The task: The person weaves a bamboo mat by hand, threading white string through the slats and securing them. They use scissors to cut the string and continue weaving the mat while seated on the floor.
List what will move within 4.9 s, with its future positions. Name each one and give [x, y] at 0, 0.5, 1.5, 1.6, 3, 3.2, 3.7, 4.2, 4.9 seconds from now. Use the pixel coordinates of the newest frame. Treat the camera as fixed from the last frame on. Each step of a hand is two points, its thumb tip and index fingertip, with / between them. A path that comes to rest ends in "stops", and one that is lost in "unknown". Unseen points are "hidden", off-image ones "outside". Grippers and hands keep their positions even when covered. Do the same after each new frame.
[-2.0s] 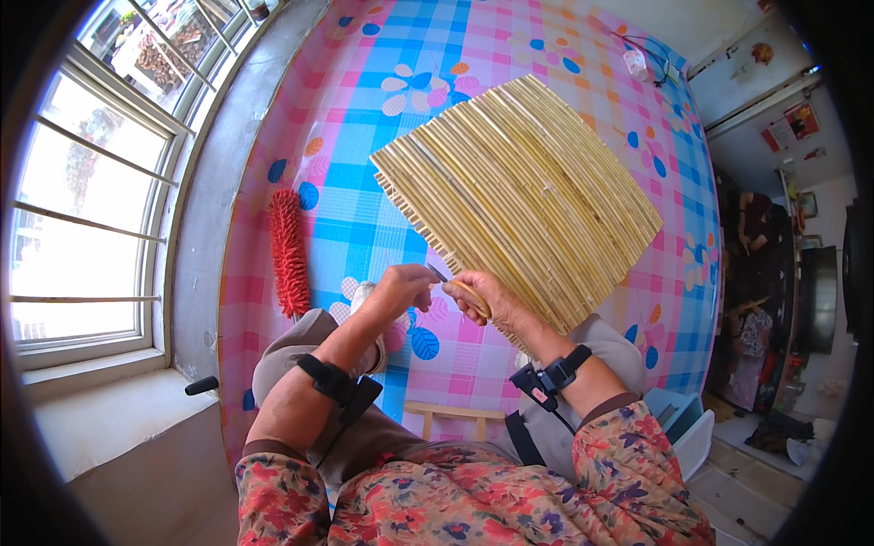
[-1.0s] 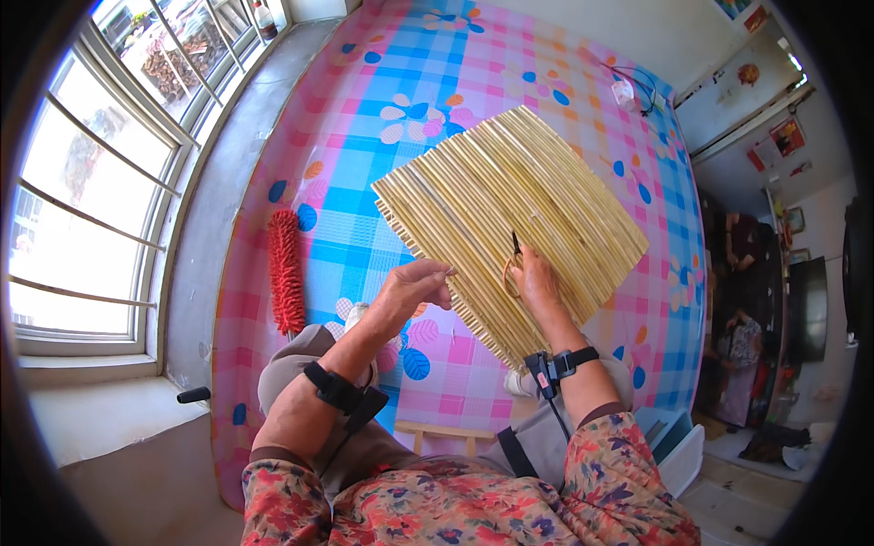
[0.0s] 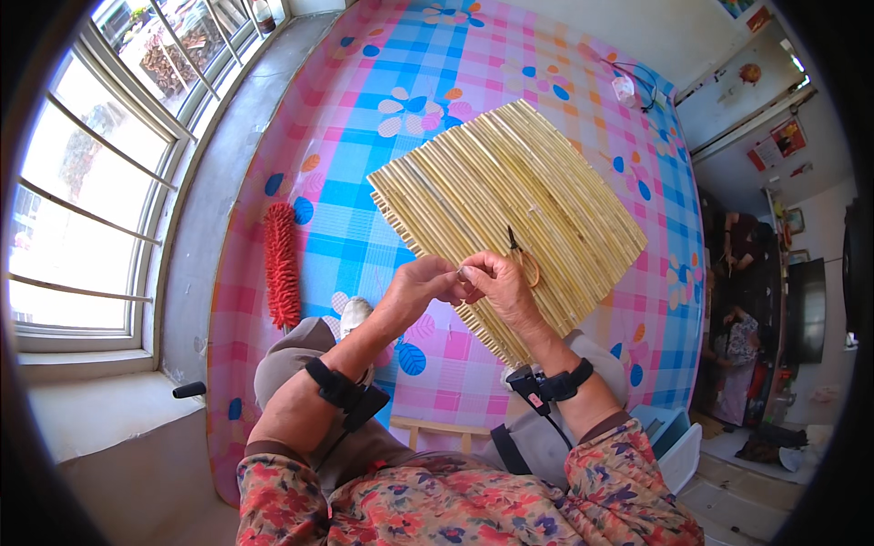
left hand: [454, 272]/[458, 276] [431, 252]/[442, 244] [458, 287]/[465, 277] [458, 280]/[459, 275] [337, 470]/[337, 467] [359, 479]/[359, 475] [344, 445]/[345, 441] [350, 450]/[351, 446] [329, 469]/[331, 465]
right hand: [466, 267]/[461, 268] [440, 320]/[444, 318] [465, 295]/[453, 276] [466, 294]/[455, 274] [641, 299]/[641, 286] [641, 295]/[641, 282] [648, 303]/[647, 290] stops

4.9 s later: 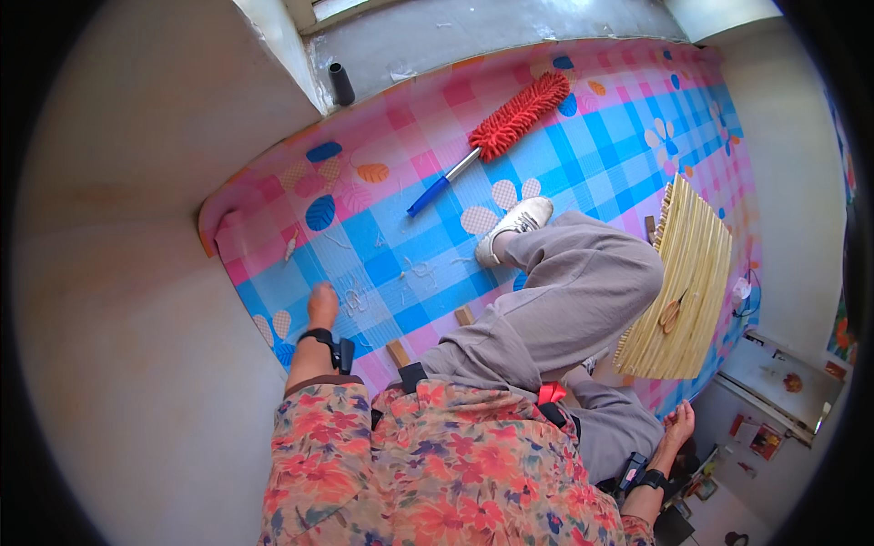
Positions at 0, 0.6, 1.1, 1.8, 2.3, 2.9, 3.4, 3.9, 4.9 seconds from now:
spindle of white string: [291, 246] [291, 246] [296, 242] [357, 215] [692, 241] [703, 289] [695, 287] [686, 271] [662, 248]
metal sewing needle: hidden hidden [693, 405] hidden hidden [708, 305] [702, 303] [717, 305] hidden
left hand: [327, 289]/[330, 287] [310, 280]/[302, 269] [303, 258]/[298, 236] [359, 213]/[357, 219] [683, 236]/[679, 233] [707, 288]/[713, 285] [708, 284]/[713, 285] [712, 262]/[713, 278] [704, 247]/[699, 257]
right hand: [681, 405]/[684, 399] [686, 410]/[689, 405] [682, 412]/[685, 407] [674, 405]/[676, 400] [706, 331]/[704, 324] [710, 309]/[705, 303] [705, 310]/[696, 304] [719, 311]/[712, 305] [734, 350]/[733, 346]

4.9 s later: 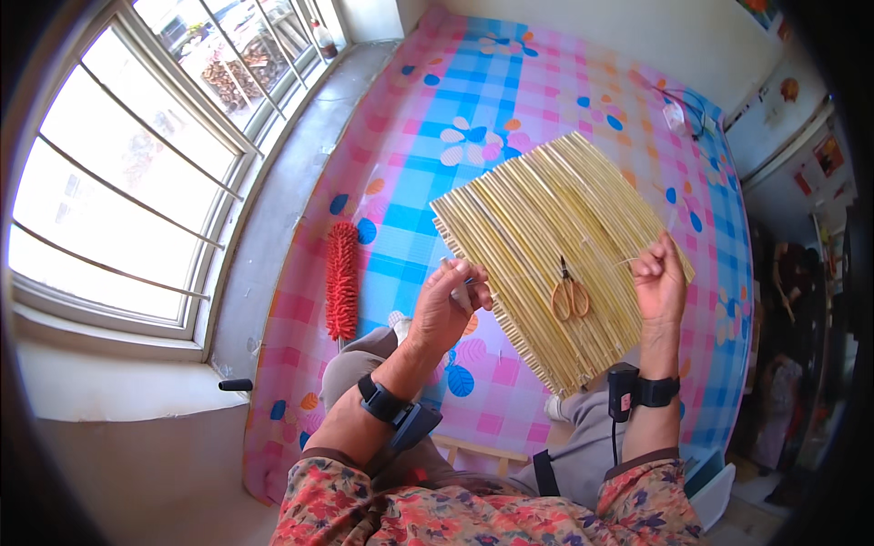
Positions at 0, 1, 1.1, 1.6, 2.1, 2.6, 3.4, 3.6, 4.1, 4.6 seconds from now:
spindle of white string: [460, 291] hidden hidden [379, 333] stops
red duster with blue handle: [341, 287] [341, 287] [341, 287] [341, 287] [341, 304] [325, 330] [312, 327] stops
long white string: [560, 273] [476, 316] [477, 317] [497, 305] [505, 305] [492, 301] [578, 275] [453, 279] [494, 324] [553, 286]
metal sewing needle: hidden [708, 233] [701, 227] [666, 225] [661, 229] [670, 224] [689, 215] [695, 212] hidden hidden
left hand: [460, 264]/[473, 272] [322, 362]/[325, 363] [334, 365]/[337, 367] [361, 377]/[361, 375] [355, 383]/[343, 375] [319, 408]/[319, 405] [501, 321]/[506, 311] [355, 294]/[352, 297] [276, 336]/[280, 322] [558, 299]/[553, 289]
right hand: [668, 238]/[662, 237] [705, 244]/[699, 235] [697, 243]/[691, 233] [668, 240]/[659, 234] [664, 242]/[656, 237] [628, 240]/[621, 237] [659, 237]/[647, 228] [691, 228]/[683, 219] [626, 255]/[619, 251] [557, 288]/[551, 288]

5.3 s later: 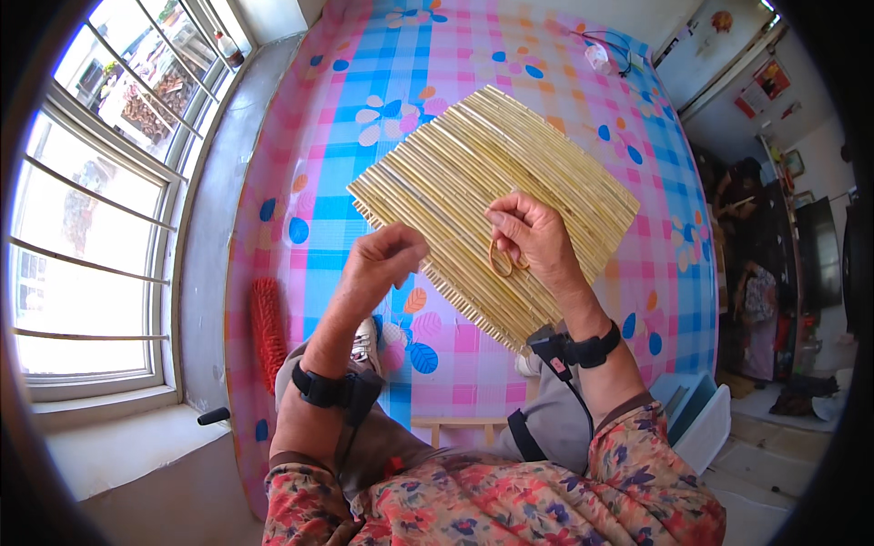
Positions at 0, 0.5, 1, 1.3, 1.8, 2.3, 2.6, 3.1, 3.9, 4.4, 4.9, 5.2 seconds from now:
long white string: [457, 240] [456, 268] [438, 273] [442, 290] [446, 284] [405, 312] [345, 353] [331, 334] [329, 344] [328, 344] [320, 345] [321, 349]
metal sewing needle: [485, 214] [473, 232] [445, 260] [441, 263] [479, 226] [465, 233] [457, 241] [450, 242] [452, 247] stops
left hand: [423, 250]/[424, 253] [422, 296]/[424, 298] [438, 277]/[445, 268] [452, 281]/[450, 284] [446, 275]/[449, 275] [464, 368]/[471, 359] outside outside outside outside outside outside
right hand: [492, 215]/[490, 215] [479, 235]/[474, 234] [452, 264]/[449, 260] [448, 265]/[445, 263] [486, 227]/[480, 230] [475, 234]/[467, 235] [465, 243]/[457, 239] [456, 249]/[450, 244] stops

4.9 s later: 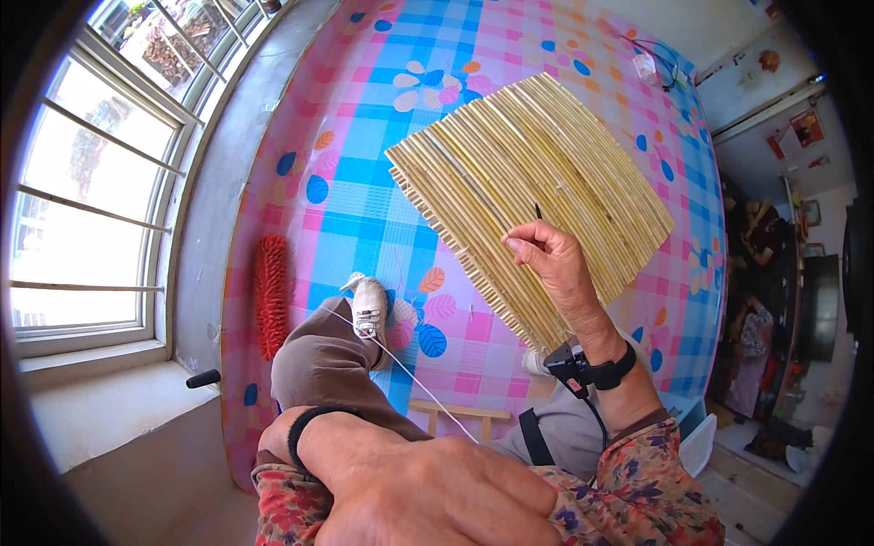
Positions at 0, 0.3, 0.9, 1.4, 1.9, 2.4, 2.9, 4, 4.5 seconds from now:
long white string: [396, 360] [394, 364] [379, 373] [375, 374] [491, 226] [486, 214] [493, 225] [507, 232] [502, 231]
metal sewing needle: [504, 239] [503, 241] [502, 241] [502, 239] [501, 226] [495, 210] [517, 223] hidden [507, 233]
left hand: outside outside outside outside [484, 229]/[487, 232] [476, 221]/[481, 221] [490, 226]/[493, 227] [494, 239]/[502, 235] [488, 236]/[496, 227]
right hand: [511, 243]/[505, 238] [509, 246]/[504, 240] [509, 248]/[502, 240] [508, 245]/[502, 239] [510, 227]/[507, 223] [512, 213]/[507, 208] [512, 224]/[510, 212] [510, 234]/[510, 242] [512, 230]/[515, 237]

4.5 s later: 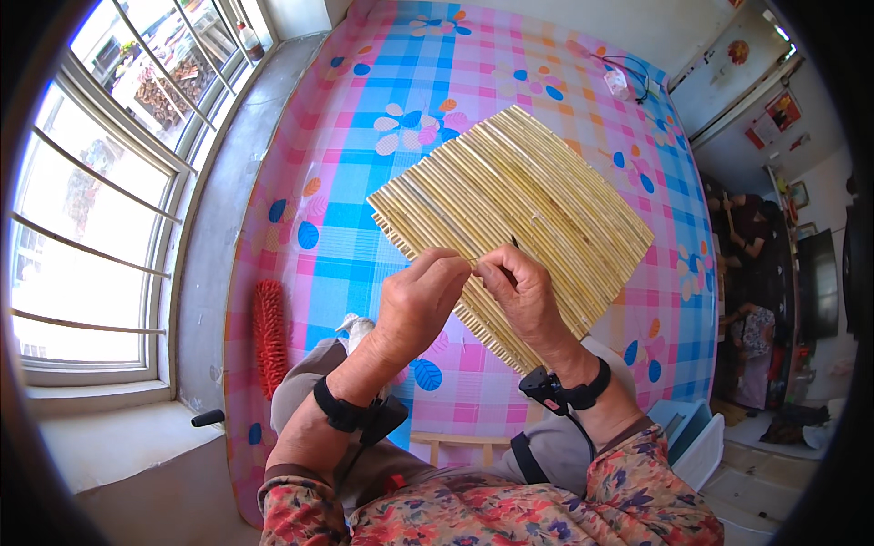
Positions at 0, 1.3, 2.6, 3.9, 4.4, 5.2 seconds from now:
long white string: [472, 268] [397, 263] [404, 279] [411, 277] stops
metal sewing needle: [478, 269] [426, 270] [416, 281] stops
left hand: [461, 274]/[465, 265] [389, 264]/[388, 260] [398, 276]/[395, 275] [408, 278]/[405, 277] stops
right hand: [482, 266]/[487, 272] [434, 267]/[431, 266] [421, 283]/[417, 280] stops

